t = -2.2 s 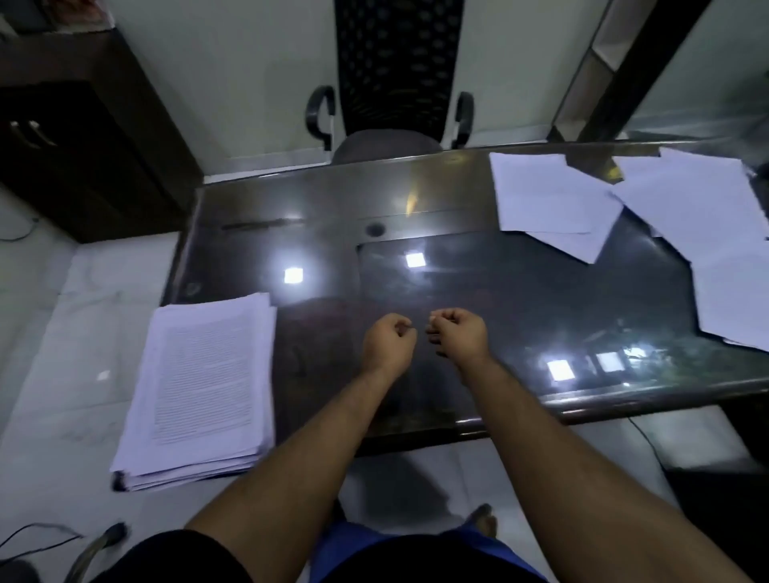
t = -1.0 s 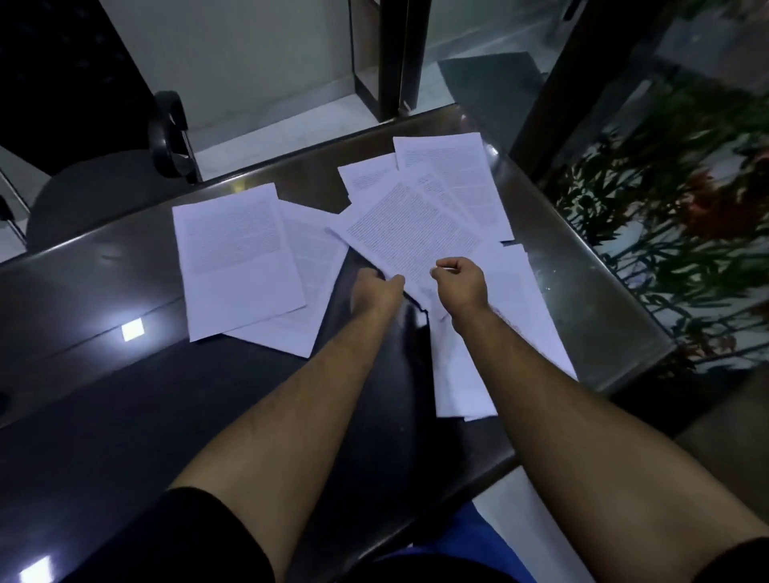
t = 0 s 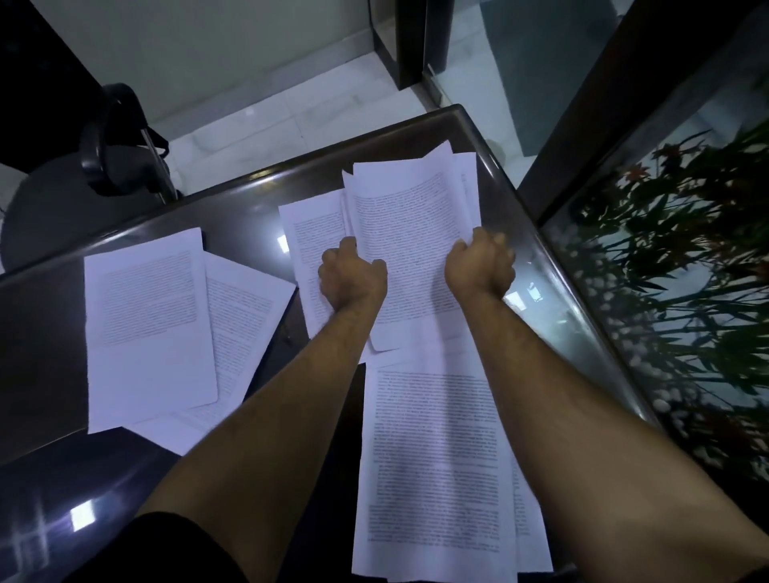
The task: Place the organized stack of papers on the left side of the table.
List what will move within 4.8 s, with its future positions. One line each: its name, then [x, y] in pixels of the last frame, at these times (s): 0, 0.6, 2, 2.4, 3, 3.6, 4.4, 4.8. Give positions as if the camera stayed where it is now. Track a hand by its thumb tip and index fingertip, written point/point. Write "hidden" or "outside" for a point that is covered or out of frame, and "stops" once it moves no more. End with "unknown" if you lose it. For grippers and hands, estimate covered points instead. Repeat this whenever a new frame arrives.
bunch of printed sheets: [412, 250] [376, 260] outside outside outside outside hidden hidden
left hand: [380, 253]/[355, 243] [344, 262]/[339, 246] outside outside outside outside outside outside
right hand: [463, 242]/[477, 234] [424, 257]/[434, 245] outside outside outside outside outside outside

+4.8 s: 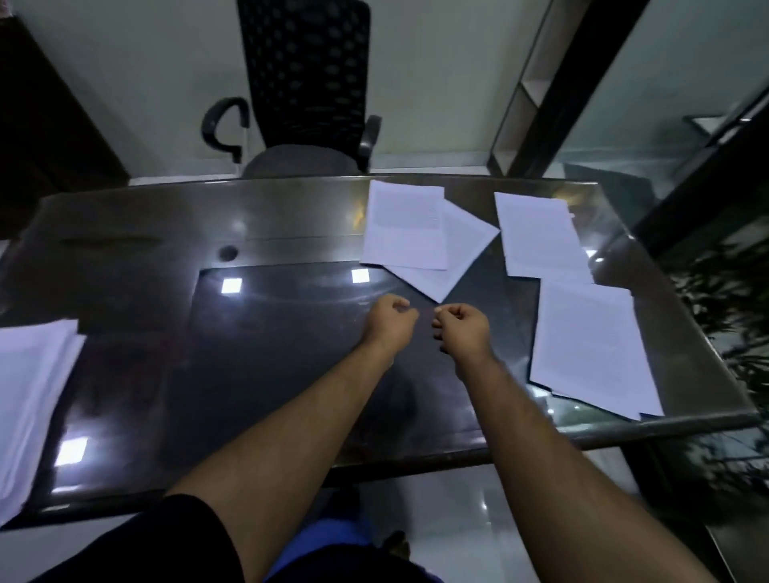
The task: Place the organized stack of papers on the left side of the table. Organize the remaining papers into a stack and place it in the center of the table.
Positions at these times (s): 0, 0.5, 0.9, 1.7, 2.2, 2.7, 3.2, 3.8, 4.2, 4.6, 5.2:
bunch of printed sheets: [589, 346] [589, 346] [589, 346] [578, 337] [592, 333] [567, 301] [544, 219] [432, 208] [291, 231] [79, 295] outside
left hand: [413, 313]/[409, 307] [519, 270]/[509, 270] [548, 263]/[513, 261] [571, 290]/[559, 288] [583, 309]/[556, 304] [536, 296]/[535, 287] [441, 271]/[439, 297] [370, 269]/[379, 263] [227, 283]/[185, 282] [15, 300]/[13, 295] outside
right hand: [438, 316]/[435, 318] [540, 287]/[541, 289] [586, 291]/[597, 288] [626, 297]/[638, 296] [625, 320]/[641, 325] [593, 315]/[590, 310] [530, 262]/[539, 246] [433, 255]/[444, 236] [308, 261]/[314, 243] [89, 315]/[95, 297] outside/[13, 405]

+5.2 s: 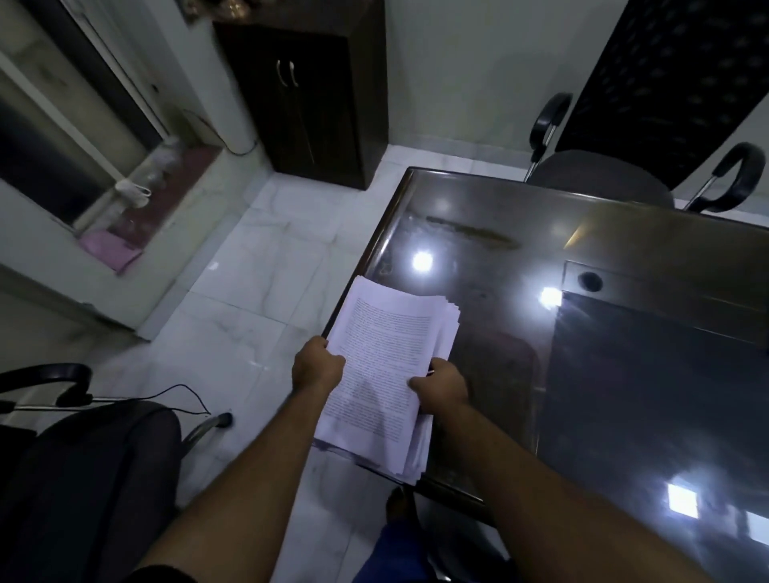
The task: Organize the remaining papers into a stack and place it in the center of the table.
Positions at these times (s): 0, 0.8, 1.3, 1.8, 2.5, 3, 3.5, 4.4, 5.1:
thick stack of printed papers: [415, 451] [415, 451] [415, 451] [415, 451] [415, 451] [415, 451] [415, 451] [382, 377] [380, 375]
pair of sheets with half-printed top page: outside outside outside outside outside [713, 358] [533, 371] [383, 371] hidden
left hand: [341, 359]/[330, 353] [631, 372]/[635, 376] outside outside outside [702, 347]/[681, 346] [486, 367]/[489, 362] [343, 346]/[324, 338] [358, 345]/[332, 327]
right hand: [412, 384]/[417, 374] [659, 377]/[648, 379] outside outside outside outside [587, 419]/[584, 394] [420, 375]/[451, 380] [399, 370]/[408, 360]

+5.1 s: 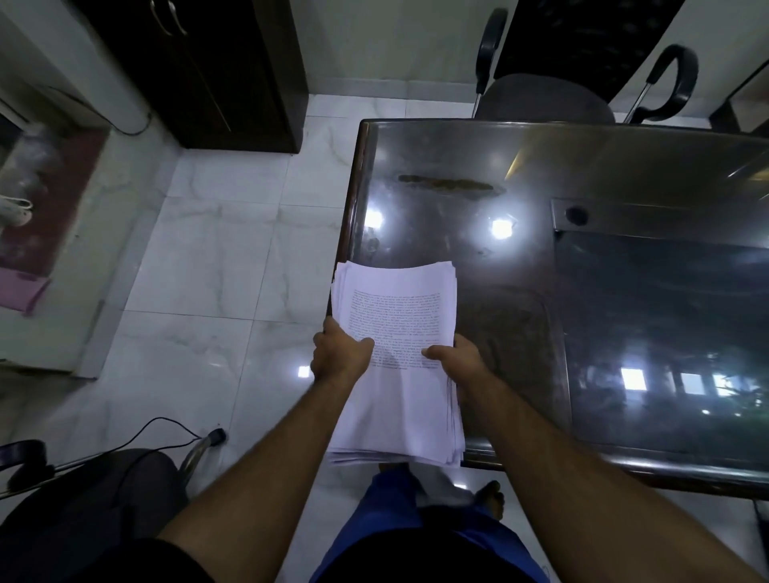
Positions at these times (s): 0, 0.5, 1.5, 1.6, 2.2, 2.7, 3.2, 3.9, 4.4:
thick stack of printed papers: [395, 361] [432, 316] [685, 236] [681, 243] [708, 250] [697, 250] [679, 249] stops
left hand: [372, 339]/[335, 325] [414, 304]/[404, 292] outside outside outside outside outside outside outside
right hand: [423, 354]/[427, 341] [485, 319]/[480, 302] outside outside outside outside outside outside outside

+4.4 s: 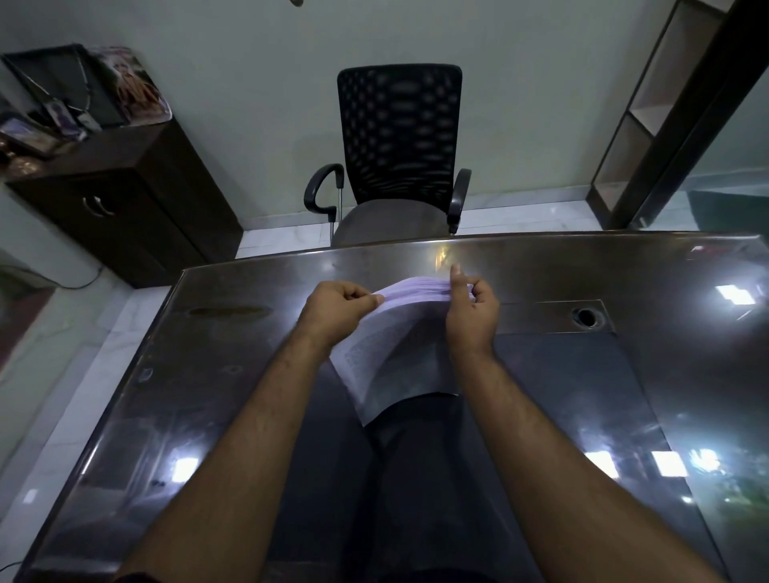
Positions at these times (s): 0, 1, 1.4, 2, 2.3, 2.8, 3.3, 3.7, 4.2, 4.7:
thick stack of printed papers: [399, 345] [401, 345] [397, 345] [391, 341] [392, 341] [392, 338] [394, 334] [388, 332] stops
left hand: [381, 295]/[376, 303] [418, 281]/[389, 293] [388, 314]/[358, 301] [355, 320]/[336, 303] [361, 342]/[346, 318] [360, 349]/[346, 331] [360, 335]/[346, 319] [338, 291]/[336, 319] [329, 302]/[333, 308] [355, 335]/[330, 311]
right hand: [458, 268]/[452, 289] [444, 275]/[445, 281] [436, 282]/[446, 291] [434, 320]/[437, 306] [429, 326]/[427, 311] [430, 343]/[431, 331] [430, 339]/[433, 322] [426, 294]/[430, 295] [450, 277]/[439, 281] [429, 333]/[428, 311]

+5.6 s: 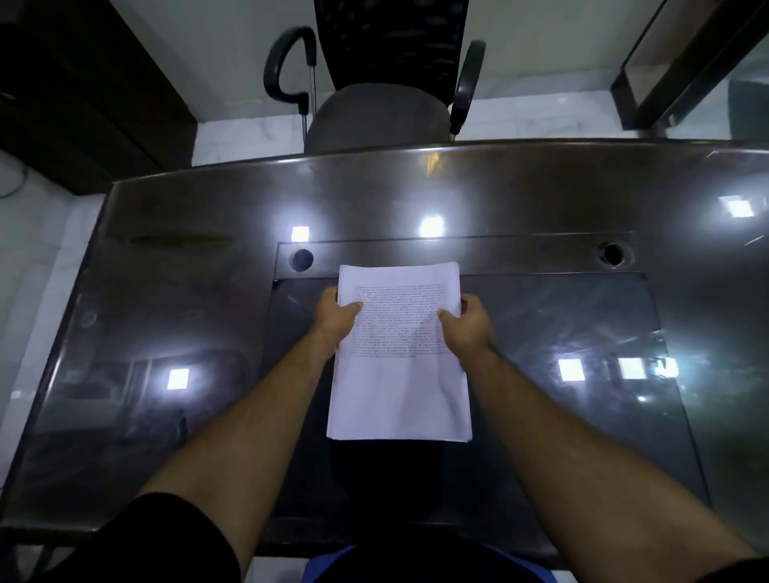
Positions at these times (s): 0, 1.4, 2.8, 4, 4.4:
left hand: [359, 305]/[355, 298] [342, 402]/[339, 391] [342, 402]/[335, 404] [335, 391]/[340, 406] [339, 406]/[340, 409]
right hand: [439, 312]/[452, 305] [448, 383]/[455, 378] [450, 393]/[464, 387] [463, 390]/[460, 399] [460, 408]/[455, 416]

